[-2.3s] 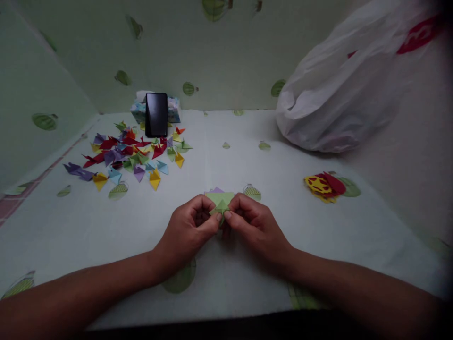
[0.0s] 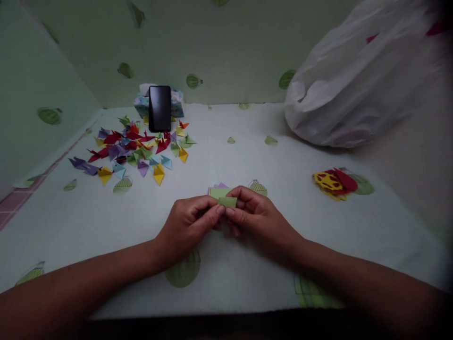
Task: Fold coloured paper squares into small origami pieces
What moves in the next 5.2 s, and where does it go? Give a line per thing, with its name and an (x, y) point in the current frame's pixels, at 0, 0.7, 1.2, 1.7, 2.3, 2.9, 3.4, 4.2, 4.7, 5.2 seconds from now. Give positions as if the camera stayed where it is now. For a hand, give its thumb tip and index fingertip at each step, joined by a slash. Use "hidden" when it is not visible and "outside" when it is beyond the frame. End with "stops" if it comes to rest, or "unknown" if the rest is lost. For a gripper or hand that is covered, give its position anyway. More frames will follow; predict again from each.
light green folded origami paper: (226, 203) (223, 206) (228, 199) (224, 204) (223, 208) (225, 212) (224, 215) (224, 215) (224, 211) (223, 210)
left hand: (223, 208)/(223, 225) (222, 202)/(215, 216) (220, 207)/(227, 190) (223, 206)/(219, 209) (222, 202)/(216, 204) (226, 209)/(220, 206) (221, 208)/(220, 205) (223, 209)/(222, 206) (219, 206)/(218, 202) (218, 204)/(214, 198)
right hand: (224, 209)/(229, 209) (224, 208)/(237, 220) (232, 201)/(246, 213) (226, 208)/(235, 213) (231, 197)/(231, 206) (227, 211)/(231, 211) (231, 212)/(228, 213) (234, 214)/(225, 219) (229, 206)/(229, 214) (232, 201)/(232, 215)

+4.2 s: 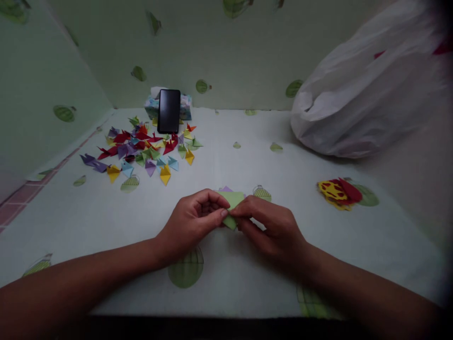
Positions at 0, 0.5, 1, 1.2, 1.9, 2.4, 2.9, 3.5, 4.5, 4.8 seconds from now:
light green folded origami paper: (230, 218) (230, 214) (229, 213) (229, 213) (232, 214) (231, 218) (232, 221) (237, 209) stops
left hand: (230, 212)/(228, 209) (226, 209)/(224, 205) (224, 207)/(221, 201) (223, 208)/(221, 202) (229, 213)/(226, 200) (229, 212)/(227, 217) (231, 213)/(228, 220) (235, 220)/(239, 216) (230, 210)/(227, 210) (233, 208)/(226, 208)
right hand: (240, 217)/(231, 222) (236, 210)/(235, 218) (239, 205)/(238, 219) (237, 207)/(240, 221) (237, 211)/(245, 225) (237, 214)/(243, 227) (232, 216)/(244, 225) (240, 201)/(245, 216) (237, 207)/(245, 216) (237, 208)/(245, 218)

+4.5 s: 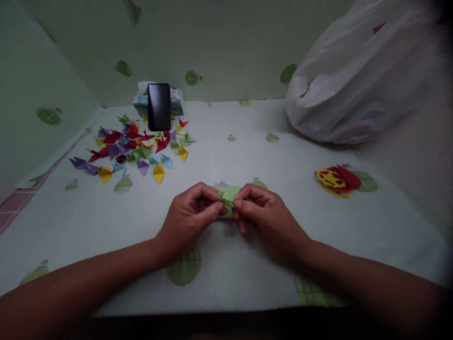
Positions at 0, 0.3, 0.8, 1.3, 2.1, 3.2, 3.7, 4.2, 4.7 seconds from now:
left hand: (224, 206)/(221, 205) (227, 203)/(219, 204) (228, 208)/(224, 208) (230, 209)/(225, 209) (236, 210)/(223, 211) (225, 204)/(219, 206) (227, 208)/(218, 197) (224, 199)/(219, 205) (221, 197)/(215, 207)
right hand: (231, 202)/(240, 210) (231, 202)/(240, 212) (229, 202)/(240, 214) (228, 202)/(238, 214) (227, 201)/(239, 214) (225, 207)/(237, 213) (225, 210)/(235, 212) (227, 198)/(237, 217) (232, 193)/(236, 212)

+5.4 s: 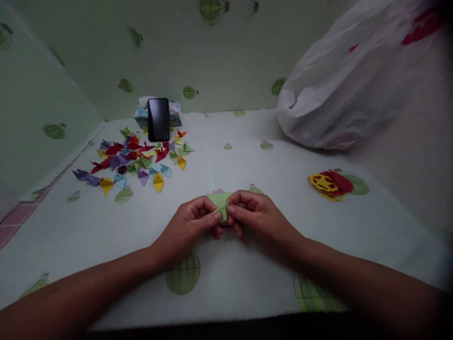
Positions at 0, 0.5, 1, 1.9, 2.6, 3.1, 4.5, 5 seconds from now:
left hand: (225, 214)/(219, 219) (225, 215)/(216, 221) (222, 209)/(218, 219) (222, 210)/(216, 202) (218, 209)/(215, 218) (218, 209)/(216, 217) (216, 205)/(210, 216) (218, 207)/(215, 216)
right hand: (224, 209)/(229, 214) (222, 210)/(231, 220) (220, 216)/(230, 222) (220, 217)/(223, 213) (225, 215)/(228, 218) (229, 218)/(223, 223) (222, 214)/(226, 221) (226, 217)/(227, 219)

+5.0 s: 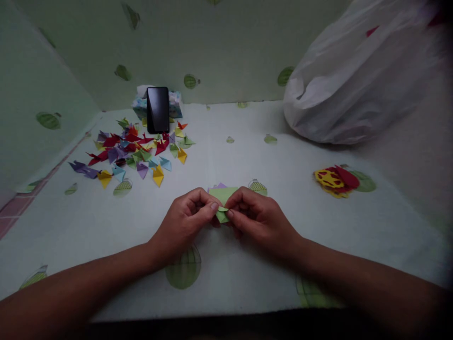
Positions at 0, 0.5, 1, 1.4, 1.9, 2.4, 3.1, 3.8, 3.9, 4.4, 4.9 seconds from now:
left hand: (220, 202)/(217, 211) (222, 206)/(216, 217) (227, 210)/(227, 213) (227, 214)/(224, 218) (226, 208)/(224, 217) (224, 206)/(223, 215) (225, 208)/(223, 215) (221, 202)/(221, 206) stops
right hand: (228, 213)/(230, 215) (229, 213)/(232, 217) (231, 213)/(233, 216) (231, 214)/(232, 224) (234, 214)/(234, 227) (227, 212)/(231, 209) (224, 211)/(232, 217) (227, 206)/(239, 214) (226, 207)/(236, 216) (227, 206)/(237, 222) (227, 208)/(235, 222)

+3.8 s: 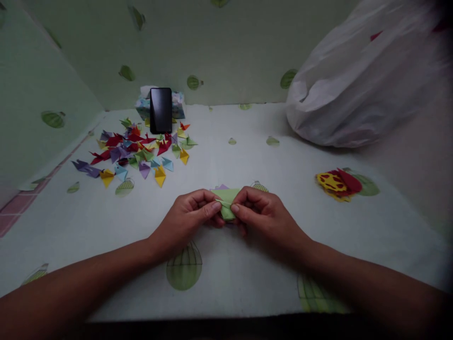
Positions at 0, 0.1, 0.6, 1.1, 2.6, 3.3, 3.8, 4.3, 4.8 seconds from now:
left hand: (223, 203)/(223, 207) (223, 203)/(223, 209) (223, 202)/(224, 210) (224, 203)/(225, 210) (226, 209)/(226, 215) stops
right hand: (229, 208)/(241, 216) (228, 208)/(238, 218) (229, 208)/(238, 224) stops

